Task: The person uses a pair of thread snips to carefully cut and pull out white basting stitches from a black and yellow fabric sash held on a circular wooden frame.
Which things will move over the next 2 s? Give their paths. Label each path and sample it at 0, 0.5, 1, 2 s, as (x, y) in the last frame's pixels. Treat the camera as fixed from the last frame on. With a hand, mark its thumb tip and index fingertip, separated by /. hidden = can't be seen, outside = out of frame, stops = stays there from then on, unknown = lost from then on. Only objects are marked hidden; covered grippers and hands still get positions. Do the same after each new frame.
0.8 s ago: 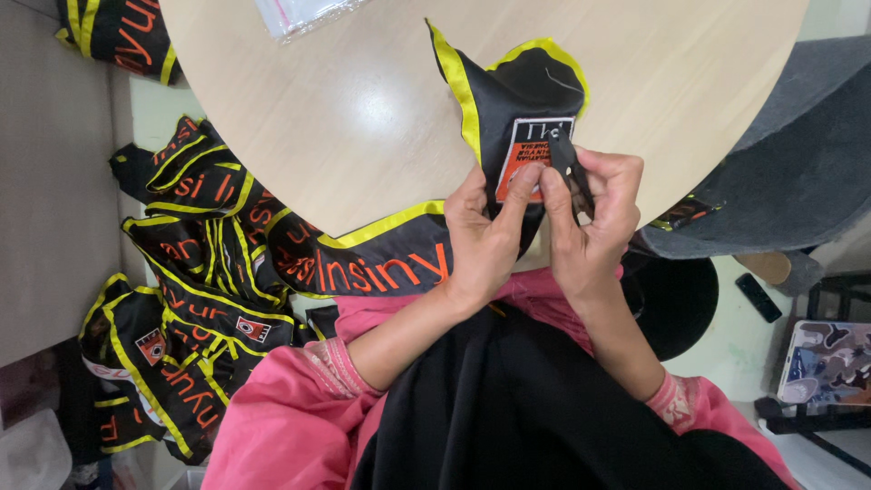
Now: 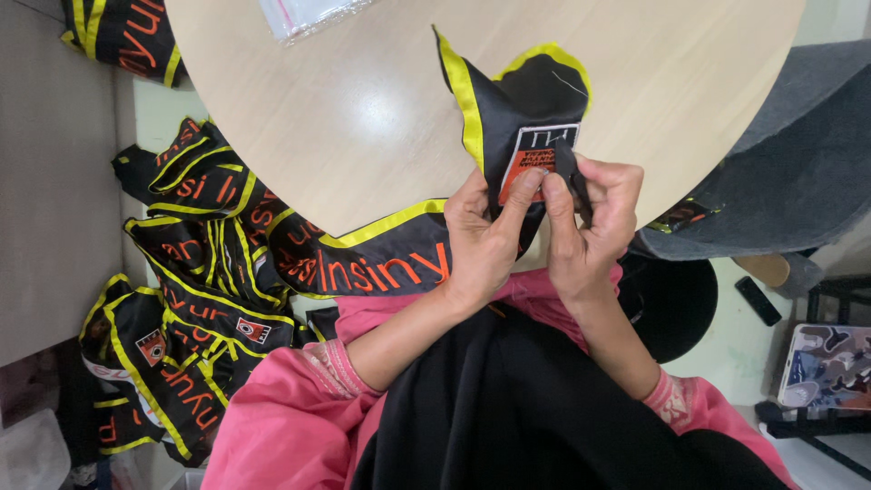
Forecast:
left hand: (535, 175)/(533, 172) (529, 169)/(528, 163) (530, 163)/(535, 152) (538, 167)/(540, 159)

